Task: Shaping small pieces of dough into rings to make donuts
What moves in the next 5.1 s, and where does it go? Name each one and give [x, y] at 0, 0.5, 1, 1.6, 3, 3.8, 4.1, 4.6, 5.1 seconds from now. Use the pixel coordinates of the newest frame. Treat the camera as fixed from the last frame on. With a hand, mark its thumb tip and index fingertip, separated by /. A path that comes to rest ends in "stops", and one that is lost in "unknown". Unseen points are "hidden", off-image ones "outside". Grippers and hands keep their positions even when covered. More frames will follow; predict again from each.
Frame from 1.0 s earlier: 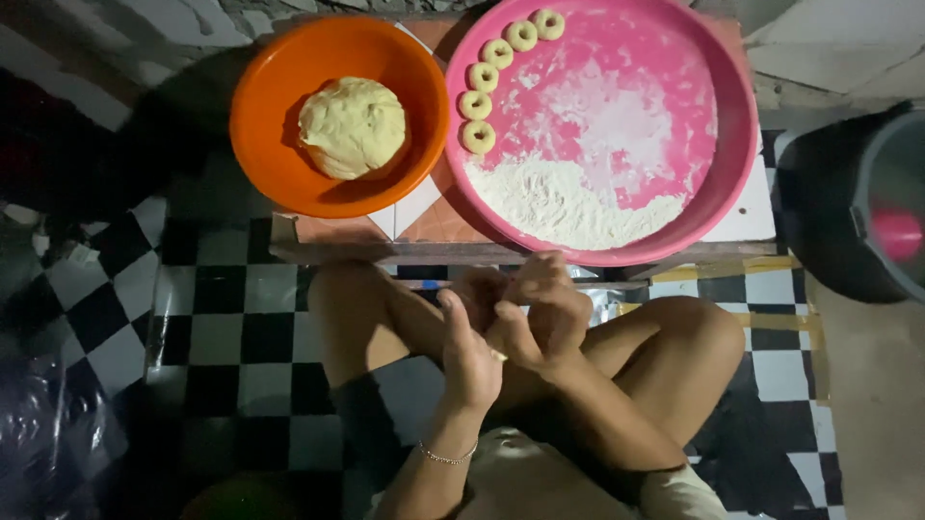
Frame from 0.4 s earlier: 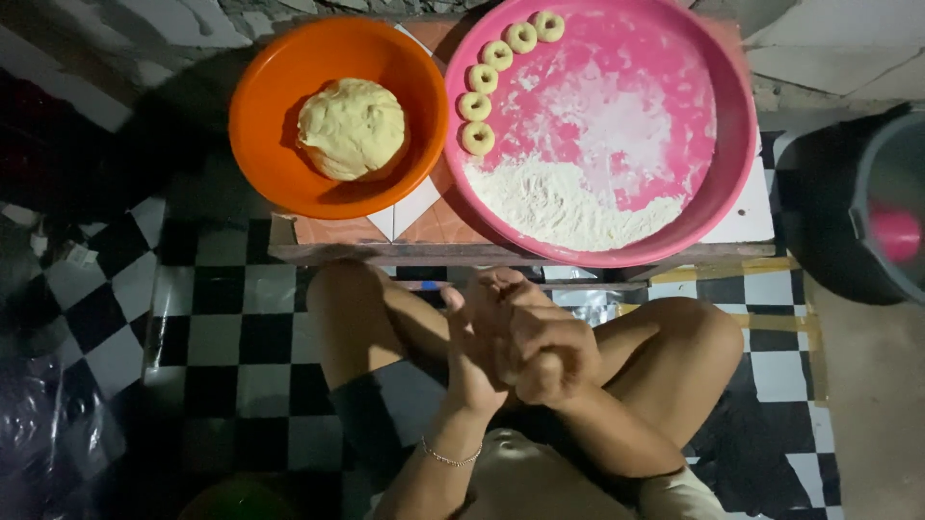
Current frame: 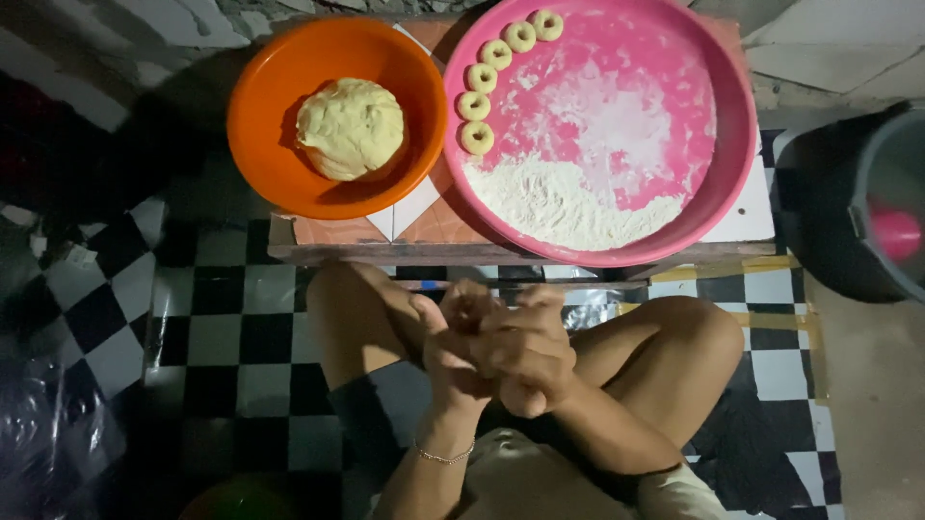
small piece of pale dough: [510, 363] [509, 364] [509, 364] [495, 349] hidden hidden [511, 361] hidden hidden
left hand: [407, 309]/[475, 302] [450, 327]/[505, 317] [418, 288]/[506, 262] [408, 310]/[488, 301] [428, 304]/[487, 284] [408, 308]/[480, 298] [426, 298]/[495, 273] [409, 306]/[481, 297] [435, 294]/[499, 281]
right hand: [528, 403]/[489, 365] [515, 339]/[523, 313] [556, 366]/[513, 362] [552, 393]/[503, 361] [531, 399]/[490, 362] [540, 379]/[500, 342] [569, 387]/[523, 369] [494, 362]/[482, 351] [468, 357]/[483, 352]

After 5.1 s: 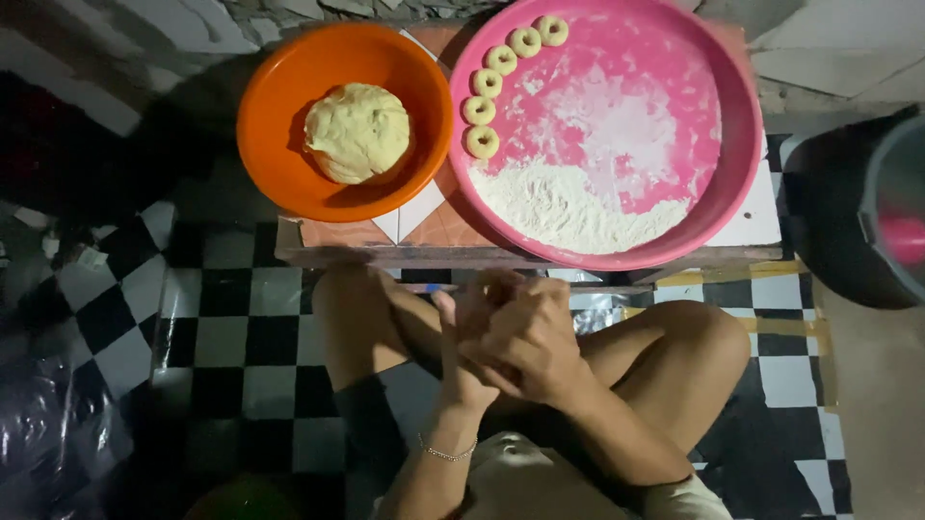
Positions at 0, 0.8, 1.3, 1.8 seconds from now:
left hand: [435, 292]/[499, 279] [453, 276]/[519, 262] [417, 306]/[498, 276] [432, 308]/[486, 290]
right hand: [468, 354]/[482, 349] [520, 365]/[511, 358] [525, 379]/[505, 366] [528, 374]/[503, 343]

